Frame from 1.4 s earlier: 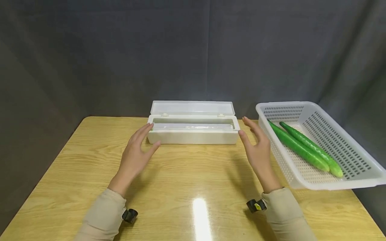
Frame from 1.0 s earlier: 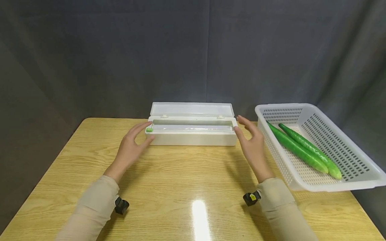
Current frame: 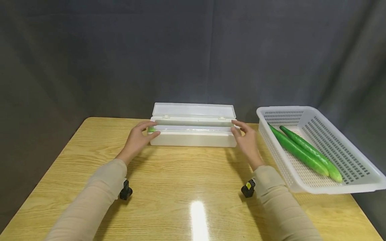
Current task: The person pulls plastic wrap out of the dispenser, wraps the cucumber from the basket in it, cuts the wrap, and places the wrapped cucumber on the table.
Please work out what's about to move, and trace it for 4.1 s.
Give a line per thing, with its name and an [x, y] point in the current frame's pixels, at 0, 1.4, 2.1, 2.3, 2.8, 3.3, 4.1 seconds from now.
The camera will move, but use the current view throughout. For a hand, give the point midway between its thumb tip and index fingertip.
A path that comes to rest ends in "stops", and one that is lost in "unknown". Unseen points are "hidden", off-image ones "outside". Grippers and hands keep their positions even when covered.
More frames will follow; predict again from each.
left hand: [162, 127] [163, 129] [164, 129] [163, 129] [162, 124] [162, 121] [161, 117]
right hand: [230, 125] [227, 126] [227, 124] [226, 125] [228, 121] [228, 118] [230, 115]

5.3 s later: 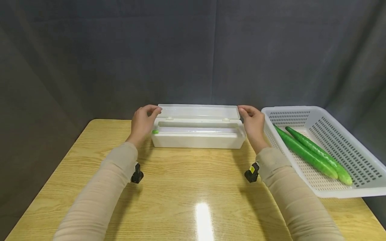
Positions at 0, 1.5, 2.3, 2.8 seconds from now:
clear plastic wrap: [199, 118] [199, 115] [199, 112] [200, 109]
left hand: [164, 110] [162, 100] [161, 95] [159, 90]
right hand: [237, 108] [240, 99] [241, 94] [241, 90]

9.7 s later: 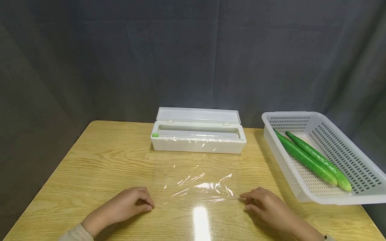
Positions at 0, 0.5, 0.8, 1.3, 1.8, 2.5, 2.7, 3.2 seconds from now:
left hand: [157, 203] [157, 203] [155, 196] [154, 177] [159, 163] [158, 162] stops
right hand: [240, 197] [245, 199] [246, 200] [246, 194] [258, 168] [274, 130] [277, 122] [279, 118]

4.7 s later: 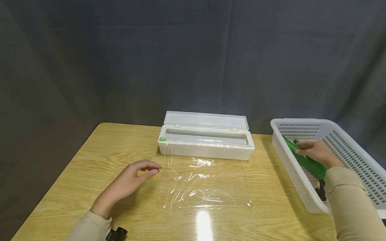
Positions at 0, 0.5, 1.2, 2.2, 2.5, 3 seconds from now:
green cucumber: [315, 167] [315, 167] [316, 160] [321, 146] [319, 143] [306, 143]
right hand: [291, 146] [290, 149] [295, 142] [298, 131] [293, 127] [278, 128]

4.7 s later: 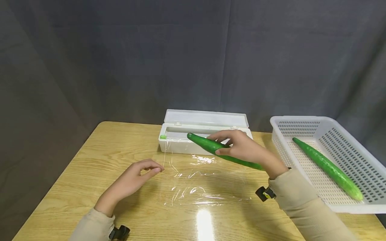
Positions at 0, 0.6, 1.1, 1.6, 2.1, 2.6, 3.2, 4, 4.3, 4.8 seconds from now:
green cucumber: [227, 153] [213, 163] [206, 171] [204, 175] stops
left hand: [165, 166] [165, 167] [165, 167] [165, 167] [165, 167] [166, 167] [166, 167] [168, 182] [168, 187] [167, 190]
right hand: [211, 145] [199, 156] [192, 166] [189, 170] [188, 172] [188, 171] [192, 167] [216, 173] [226, 177] [242, 183]

